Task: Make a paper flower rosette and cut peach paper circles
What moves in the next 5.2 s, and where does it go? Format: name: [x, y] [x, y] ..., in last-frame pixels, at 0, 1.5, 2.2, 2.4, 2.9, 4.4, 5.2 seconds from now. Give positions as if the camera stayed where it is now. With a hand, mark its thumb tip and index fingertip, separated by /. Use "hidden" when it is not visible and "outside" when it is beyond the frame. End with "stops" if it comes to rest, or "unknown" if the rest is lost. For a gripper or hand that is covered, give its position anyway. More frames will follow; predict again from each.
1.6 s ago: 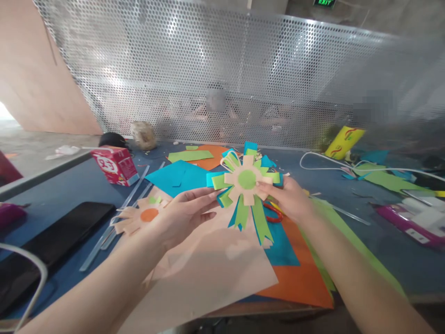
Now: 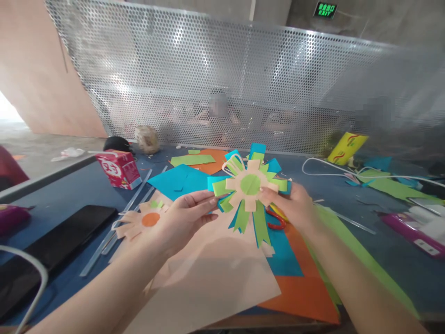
green, blue and peach paper rosette: [250, 185] [245, 186] [241, 189] stops
left hand: [218, 198]/[217, 197] [219, 199]/[213, 194] [217, 199]/[212, 197] [218, 198]/[213, 197] [224, 198]/[222, 194] [232, 199]/[227, 189] [229, 196]/[224, 191]
right hand: [260, 188]/[257, 188] [257, 191]/[256, 194] [252, 195]/[254, 201] [252, 194]/[252, 201] [251, 194]/[253, 202] [251, 194]/[253, 203] [250, 194]/[249, 198]

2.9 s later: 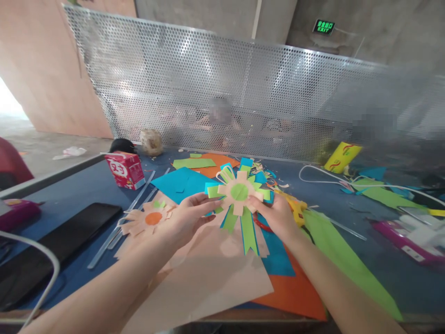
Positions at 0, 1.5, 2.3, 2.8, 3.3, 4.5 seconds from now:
green, blue and peach paper rosette: [239, 192] [239, 190] [238, 191] [238, 190] [241, 189] [254, 217]
left hand: [224, 200]/[222, 197] [231, 201]/[227, 192] [229, 198]/[224, 194] [229, 199]/[225, 193] [224, 193]/[220, 189] [224, 220]/[220, 184]
right hand: [249, 197]/[251, 205] [249, 197]/[250, 206] [248, 197]/[247, 201] [248, 197]/[246, 197] [250, 195]/[249, 198] [264, 204]/[259, 199]

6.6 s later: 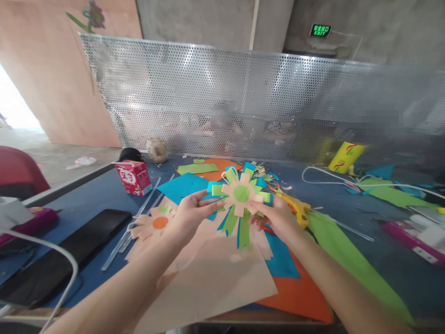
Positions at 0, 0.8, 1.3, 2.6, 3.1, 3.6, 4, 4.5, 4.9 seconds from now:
left hand: [224, 201]/[209, 188] [231, 201]/[224, 195] [229, 202]/[223, 195] [228, 202]/[213, 185] [227, 201]/[211, 189] [223, 203]/[209, 192] [226, 201]/[216, 194] [230, 204]/[224, 197] [232, 203]/[221, 195]

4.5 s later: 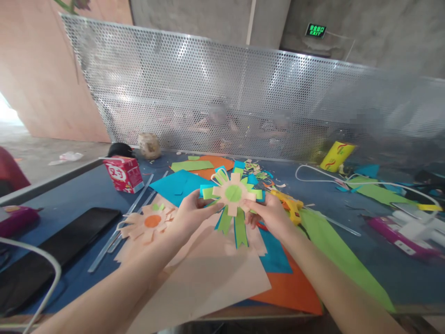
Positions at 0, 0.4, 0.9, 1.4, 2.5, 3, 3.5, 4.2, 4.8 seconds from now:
green, blue and peach paper rosette: [234, 193] [232, 193] [232, 193] [233, 193] [230, 193] [230, 191] [233, 194] [242, 186] [241, 186]
left hand: [225, 202]/[219, 195] [227, 201]/[216, 193] [226, 201]/[212, 192] [227, 201]/[216, 191] [224, 199]/[214, 191] [225, 198]/[214, 187] [225, 200]/[207, 178] [215, 193]/[209, 185] [214, 196]/[209, 190]
right hand: [240, 202]/[245, 202] [241, 202]/[244, 201] [242, 201]/[244, 202] [242, 201]/[244, 202] [242, 199]/[245, 200] [239, 203]/[243, 200] [242, 200]/[243, 199] [250, 192]/[252, 197] [250, 193]/[251, 197]

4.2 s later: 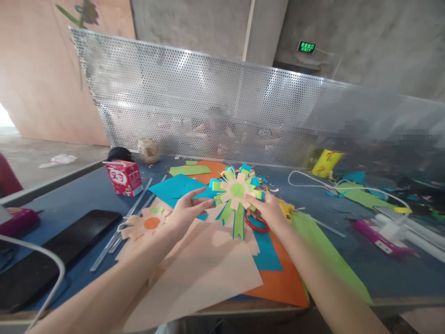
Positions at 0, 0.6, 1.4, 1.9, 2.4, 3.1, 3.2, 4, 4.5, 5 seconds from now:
green, blue and peach paper rosette: [237, 190] [237, 190] [248, 181] [220, 184] [224, 183] [221, 182] [223, 181] [216, 181] [206, 173] [217, 174]
left hand: [212, 197]/[207, 189] [212, 199]/[207, 194] [215, 193]/[208, 184] [214, 187]/[209, 182] [219, 189]/[213, 182] [217, 187]/[208, 178] [218, 187]/[210, 180] [205, 183]/[201, 181] [197, 178]/[192, 175] [210, 183]/[205, 183]
right hand: [244, 196]/[247, 200] [244, 196]/[246, 200] [255, 187]/[255, 185] [235, 185]/[232, 185] [240, 186]/[238, 184] [232, 195]/[233, 189] [232, 193]/[234, 189] [234, 202]/[232, 194] [244, 191]/[245, 190] [224, 206]/[218, 196]

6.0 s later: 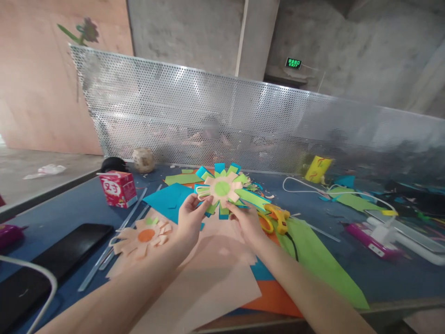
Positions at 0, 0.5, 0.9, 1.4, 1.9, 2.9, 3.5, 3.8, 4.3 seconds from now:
green, blue and peach paper rosette: [222, 188] [221, 189] [219, 187] [217, 191] [238, 185] [218, 196] [219, 198] [215, 201] [211, 198]
left hand: [213, 196]/[207, 197] [213, 197]/[208, 197] [209, 195]/[199, 196] [207, 195]/[200, 192] [202, 217]/[201, 205] [215, 200]/[211, 196] [213, 199]/[212, 198] [214, 204]/[210, 203] [209, 205]/[206, 199]
right hand: [226, 202]/[226, 203] [225, 203]/[226, 204] [215, 218]/[217, 213] [251, 186]/[239, 191] [243, 195]/[244, 191] [229, 205]/[226, 201] [229, 206]/[231, 201] [228, 221]/[224, 206] [243, 208]/[243, 206]

